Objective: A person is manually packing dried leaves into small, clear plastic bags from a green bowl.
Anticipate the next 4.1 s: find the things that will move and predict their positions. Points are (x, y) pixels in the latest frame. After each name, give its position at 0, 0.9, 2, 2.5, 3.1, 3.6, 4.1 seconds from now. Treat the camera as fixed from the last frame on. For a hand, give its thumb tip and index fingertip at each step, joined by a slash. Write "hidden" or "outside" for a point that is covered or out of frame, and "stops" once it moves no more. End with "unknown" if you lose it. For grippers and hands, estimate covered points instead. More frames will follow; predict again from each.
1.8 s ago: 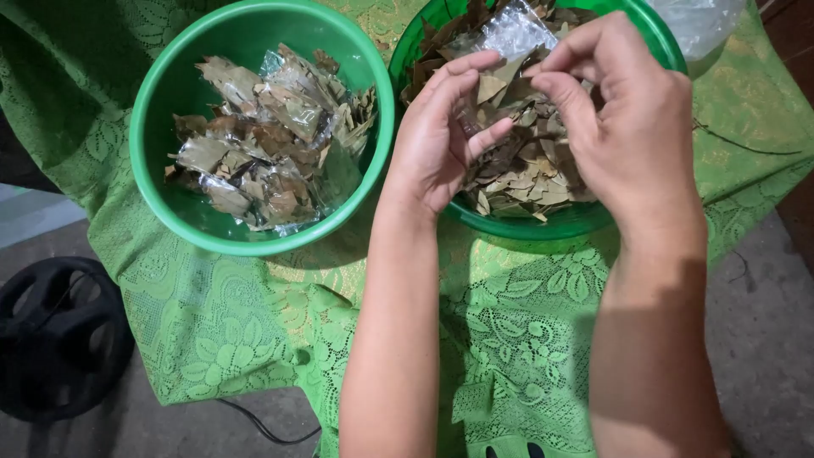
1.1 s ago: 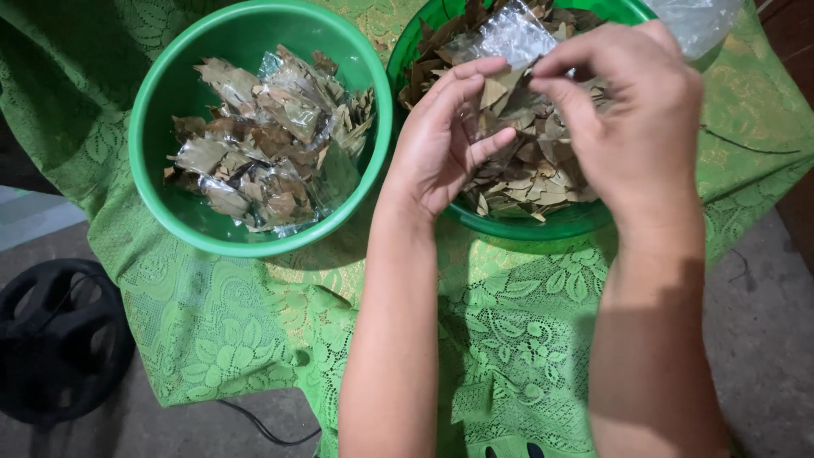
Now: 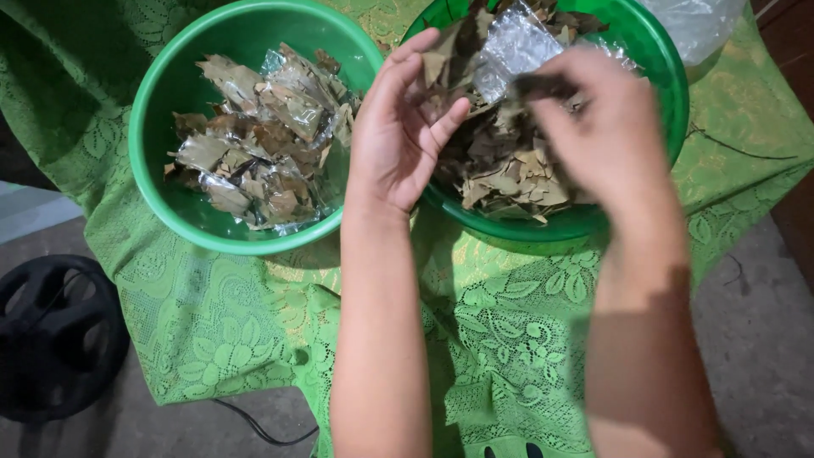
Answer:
small clear bag of dried leaves: (445, 70) (479, 96) (479, 94) (478, 94) (491, 99) (480, 98) (479, 98)
broad dark dried leaf: (521, 92) (582, 32) hidden hidden hidden hidden hidden
gray-green dried leaf: hidden hidden hidden (566, 54) (528, 74) (498, 81) hidden
left hand: (420, 61)/(434, 45) (468, 77)/(484, 61) (463, 73)/(476, 58) (464, 74)/(479, 61) (508, 92)/(503, 75) (502, 89)/(501, 66) (503, 87)/(506, 62)
right hand: (540, 104)/(533, 81) (589, 68)/(574, 38) (527, 158)/(510, 124) (588, 61)/(587, 45) (550, 78)/(550, 67) (507, 102)/(510, 76) (513, 98)/(512, 91)

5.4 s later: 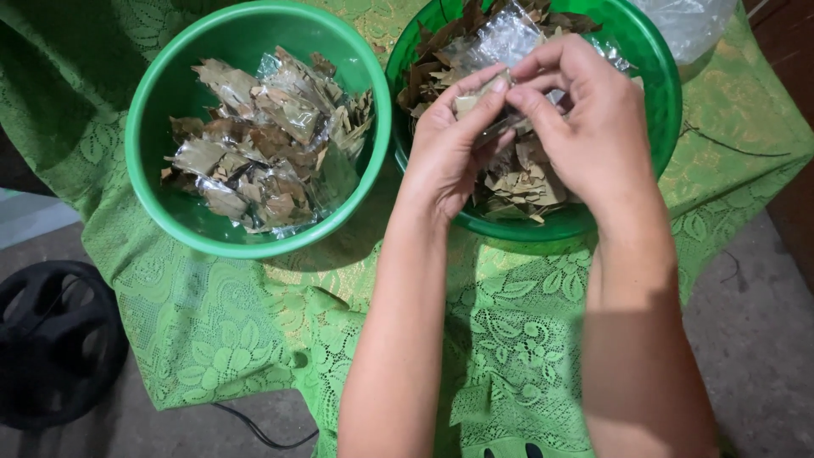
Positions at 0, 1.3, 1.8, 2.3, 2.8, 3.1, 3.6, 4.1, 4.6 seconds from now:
small clear bag of dried leaves: (483, 107) (378, 77) (162, 85) (185, 99) stops
small clear bag of dried leaves: hidden hidden hidden hidden hidden hidden hidden (531, 51) (565, 60)
stack of empty clear plastic bags: (509, 41) (509, 41) (509, 41) (509, 41) (509, 41) (592, 53) (589, 52) (632, 44) (612, 62)
left hand: (506, 91)/(501, 70) (361, 79)/(350, 54) (139, 81)/(119, 55) (168, 37)/outside (480, 54)/(479, 54) (459, 36)/(478, 29) (474, 55)/(486, 46) (521, 27)/(520, 26) (543, 33)/(523, 30)
right hand: (514, 94)/(517, 79) (537, 88)/(537, 71) (562, 77)/(560, 63) (584, 77)/(583, 62) (611, 86)/(610, 75) (614, 86)/(614, 74) (604, 90)/(606, 76) (607, 79)/outside (617, 54)/(619, 39)

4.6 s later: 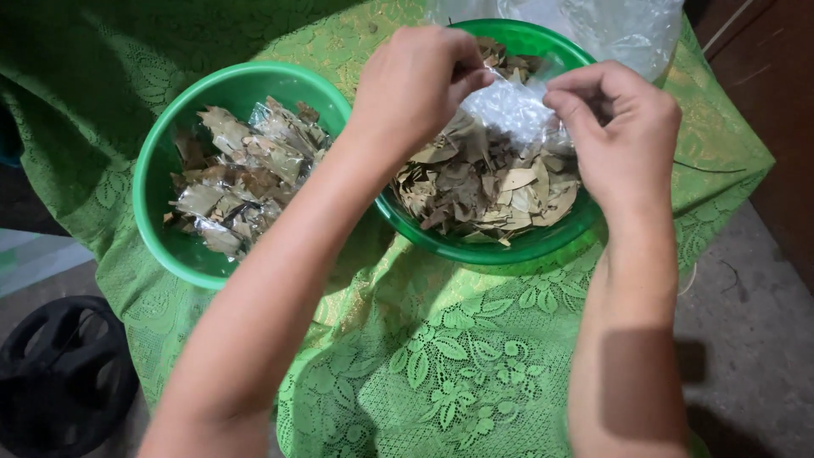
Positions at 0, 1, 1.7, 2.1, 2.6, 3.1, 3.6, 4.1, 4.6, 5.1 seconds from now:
small clear bag of dried leaves: (511, 102) (492, 126) (462, 129) (455, 141) (459, 147) (460, 143) (455, 147) (435, 150) (456, 139) (455, 144)
stack of empty clear plastic bags: (521, 114) (497, 98) stops
pale green dried leaf: hidden hidden hidden hidden hidden hidden hidden (461, 155) (513, 101) (478, 110)
left hand: (492, 80)/(474, 78) (470, 126)/(474, 116) (470, 149)/(438, 101) (461, 182)/(449, 121) (465, 184)/(452, 127) (438, 165)/(433, 144) (443, 161)/(429, 137) (428, 156)/(417, 136) (439, 170)/(433, 148) (445, 171)/(435, 151)
right hand: (554, 96)/(552, 84) (512, 115)/(521, 94) (487, 118)/(493, 130) (454, 169)/(464, 166) (451, 172)/(454, 176) (496, 124)/(488, 120) (486, 161)/(481, 152) (473, 181)/(458, 158) (504, 128)/(510, 107) (476, 141)/(487, 113)

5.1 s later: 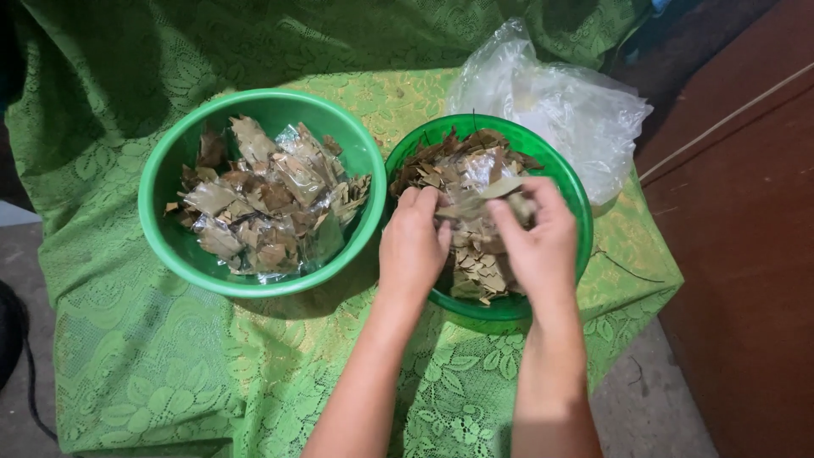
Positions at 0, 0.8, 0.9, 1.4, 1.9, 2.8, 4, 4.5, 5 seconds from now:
small clear bag of dried leaves: (460, 209) (455, 203) (454, 202) (445, 199) (460, 206) (461, 206) (464, 213) (466, 210) (472, 215)
olive dried leaf: hidden hidden hidden hidden (507, 183) (508, 179) (486, 203) hidden hidden
left hand: (446, 229)/(443, 211) (450, 234)/(442, 213) (450, 231)/(440, 209) (440, 224)/(428, 210) (443, 233)/(439, 210) (448, 232)/(440, 215) (465, 233)/(460, 216) (467, 207)/(476, 199) (472, 213)/(481, 198)
right hand: (488, 212)/(502, 194) (480, 206)/(473, 201) (487, 197)/(480, 193) (477, 245)/(475, 234) (517, 190)/(534, 167) (516, 184)/(531, 173) (470, 214)/(496, 193) (472, 215)/(500, 209) (483, 212)/(493, 210)

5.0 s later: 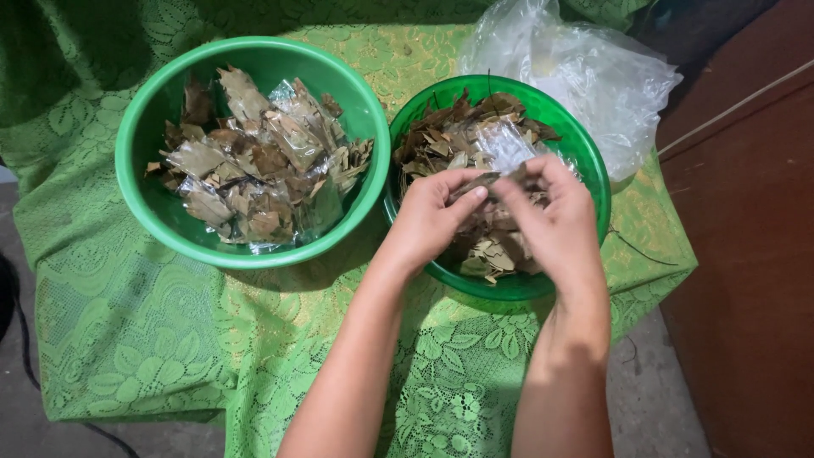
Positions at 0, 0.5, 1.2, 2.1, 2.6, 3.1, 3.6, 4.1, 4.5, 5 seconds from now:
small clear bag of dried leaves: (483, 187) (493, 192) (486, 186) (500, 179) (499, 189) (489, 188) (464, 161) (466, 171) stops
left hand: (483, 184)/(494, 168) (487, 182)/(496, 172) (499, 198)/(495, 157) (481, 182)/(477, 148) (475, 187)/(471, 148) (480, 200)/(478, 161) (440, 156)/(446, 135) (442, 156)/(456, 146) stops
right hand: (496, 183)/(508, 181) (510, 172)/(488, 189) (505, 173)/(501, 206) (530, 164)/(529, 137) (543, 188)/(545, 140) (492, 199)/(519, 170) (462, 225)/(468, 199) (565, 173)/(552, 155) (563, 170)/(563, 154) (570, 167)/(568, 152)

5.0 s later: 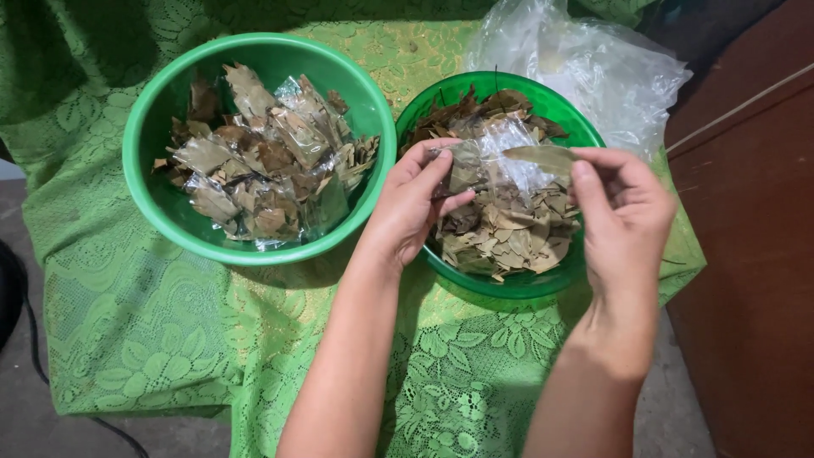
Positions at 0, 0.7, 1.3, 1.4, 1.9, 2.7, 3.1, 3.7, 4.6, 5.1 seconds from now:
small clear bag of dried leaves: (474, 167) (491, 172) (471, 152) (469, 152) (473, 155) (483, 166) (490, 173) (494, 174) (488, 169) (480, 158)
long pointed dried leaf: (541, 158) (507, 168) hidden hidden hidden hidden hidden hidden hidden hidden
small olive dried leaf: hidden hidden hidden hidden (538, 173) (535, 166) (512, 171) (517, 168) hidden hidden
left hand: (446, 154)/(458, 144) (458, 156)/(474, 147) (439, 148)/(447, 137) (440, 146)/(448, 135) (443, 147)/(451, 138) (452, 154)/(463, 142) (460, 158)/(469, 147) (461, 162)/(470, 149) (470, 162)/(478, 148) (453, 157)/(454, 138)
right hand: (578, 165)/(577, 149) (530, 161)/(541, 151) (516, 183)/(513, 173) (466, 229)/(471, 203) (550, 185)/(561, 147) (548, 161)/(541, 156) (525, 164)/(541, 153) (536, 163)/(553, 156) (502, 166)/(515, 172) (527, 158)/(516, 159)

